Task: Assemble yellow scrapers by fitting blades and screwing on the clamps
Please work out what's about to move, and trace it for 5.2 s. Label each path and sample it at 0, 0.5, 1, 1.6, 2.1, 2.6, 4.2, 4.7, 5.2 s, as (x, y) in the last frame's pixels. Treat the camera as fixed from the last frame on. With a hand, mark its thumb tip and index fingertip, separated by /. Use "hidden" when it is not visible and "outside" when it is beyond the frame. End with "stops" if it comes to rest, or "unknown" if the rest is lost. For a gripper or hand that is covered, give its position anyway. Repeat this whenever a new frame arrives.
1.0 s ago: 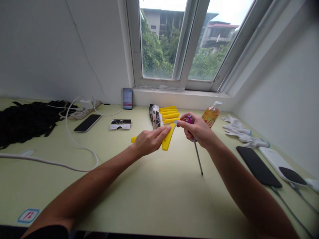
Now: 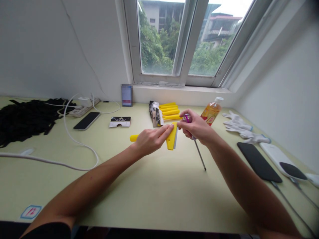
screwdriver with clear purple handle: (194, 139) (194, 141) (193, 142) (193, 142) (194, 141) (195, 140) hidden hidden (225, 116)
left hand: (164, 134)/(174, 126) (163, 133)/(172, 123) (161, 132)/(168, 122) (162, 134)/(169, 127) (166, 135)/(171, 126) (164, 135)/(173, 130) (172, 129)/(170, 125) (172, 130)/(169, 127) (167, 123)/(162, 120)
right hand: (176, 125)/(181, 116) (174, 127)/(178, 119) (174, 129)/(176, 122) (174, 130)/(177, 123) (175, 129)/(178, 122) (176, 129)/(180, 122) unknown

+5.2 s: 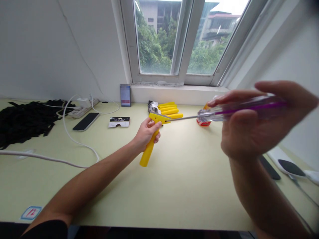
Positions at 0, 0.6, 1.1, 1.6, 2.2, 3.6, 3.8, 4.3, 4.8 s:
yellow scraper with blade: (153, 135) (147, 131) (148, 132) (148, 132) (147, 132) (143, 127) (143, 126) (139, 124) (138, 122)
screwdriver with clear purple handle: (219, 114) (215, 101) (213, 102) (213, 106) (212, 107) (197, 106) (193, 106) (192, 104) (189, 104)
left hand: (165, 123)/(160, 120) (158, 116)/(152, 114) (158, 116)/(153, 115) (158, 117)/(153, 115) (158, 117)/(153, 115) (152, 112)/(148, 112) (151, 111)/(147, 112) (148, 108)/(144, 108) (146, 107)/(143, 107)
right hand: (243, 111)/(250, 90) (254, 87)/(264, 84) (248, 90)/(259, 85) (246, 101)/(262, 89) (254, 102)/(262, 91) (212, 101)/(218, 98) (209, 109)/(216, 96) (208, 110)/(214, 92) unknown

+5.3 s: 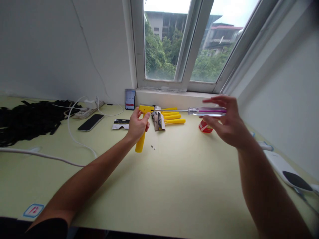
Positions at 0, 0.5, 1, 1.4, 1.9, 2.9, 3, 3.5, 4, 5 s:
yellow scraper with blade: (143, 126) (141, 126) (134, 120) (137, 123) (143, 126) (152, 126) (152, 126) (152, 128) (152, 128) (145, 131)
screwdriver with clear purple handle: (191, 111) (186, 113) (174, 124) (165, 137) (168, 138) stops
left hand: (153, 112)/(148, 112) (151, 112)/(147, 112) (139, 108)/(137, 107) (145, 108)/(140, 109) (149, 115)/(148, 112) (160, 129)/(165, 127) (159, 129)/(165, 127) (159, 130)/(163, 129) (159, 129)/(163, 127) (156, 124)/(156, 120)
right hand: (206, 116)/(210, 103) (199, 117)/(203, 105) (187, 125)/(183, 120) (173, 142)/(171, 137) (156, 149)/(155, 150) (167, 128)/(172, 123) (167, 129)/(172, 123) (166, 127)/(173, 124) (168, 127)/(172, 119) (153, 148)/(151, 148)

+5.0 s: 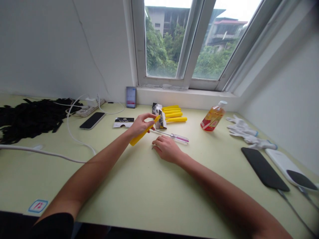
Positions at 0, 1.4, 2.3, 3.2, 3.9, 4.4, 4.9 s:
yellow scraper with blade: (147, 129) (158, 137) (140, 155) (139, 155) (139, 156) (139, 153) (138, 153)
screwdriver with clear purple handle: (170, 135) (170, 135) (176, 135) (183, 138) (183, 140) (185, 138) (184, 141)
small metal screw: (153, 147) hidden (146, 137) (145, 136) (144, 137) (147, 135) (145, 134)
left hand: (158, 122)/(157, 118) (167, 128)/(163, 124) (148, 144)/(146, 138) (148, 143)/(145, 139) (149, 143)/(144, 140) (149, 142)/(143, 138) (147, 140)/(141, 136)
right hand: (155, 146)/(153, 146) (171, 122)/(172, 119) (190, 139)/(189, 135) (206, 139)/(202, 136) (204, 143)/(203, 141) (204, 142)/(204, 136) (203, 144)/(202, 138)

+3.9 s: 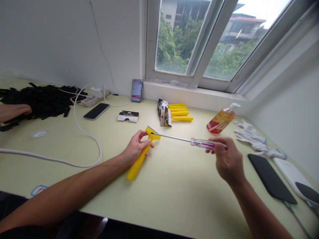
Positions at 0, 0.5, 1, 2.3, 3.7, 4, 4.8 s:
right hand: (214, 145)/(212, 143) (214, 144)/(214, 138) (213, 147)/(213, 140) (209, 146)/(210, 138) (204, 150)/(205, 141) (208, 146)/(207, 140) (206, 148)/(204, 140)

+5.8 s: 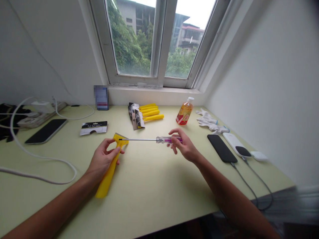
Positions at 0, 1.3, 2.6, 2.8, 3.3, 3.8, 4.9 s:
yellow scraper with blade: (113, 162) (127, 154) (171, 115) (167, 115) (149, 129) (132, 142) (152, 143)
screwdriver with clear purple handle: (154, 139) (159, 144) stops
black and white cardboard sleeve: (94, 128) (94, 128) (132, 125) (131, 126) (139, 126) (127, 115) (132, 128)
left hand: (125, 147)/(118, 142) (127, 159)/(136, 157) (138, 138)/(137, 116) (138, 139)/(139, 119) (146, 140)/(145, 119) (132, 128)/(119, 98) (137, 124)/(137, 125)
right hand: (170, 140)/(170, 136) (164, 146)/(160, 137) (162, 111)/(164, 112) (159, 113)/(161, 115) (145, 123)/(143, 124) (141, 133)/(134, 112) (142, 133)/(136, 131)

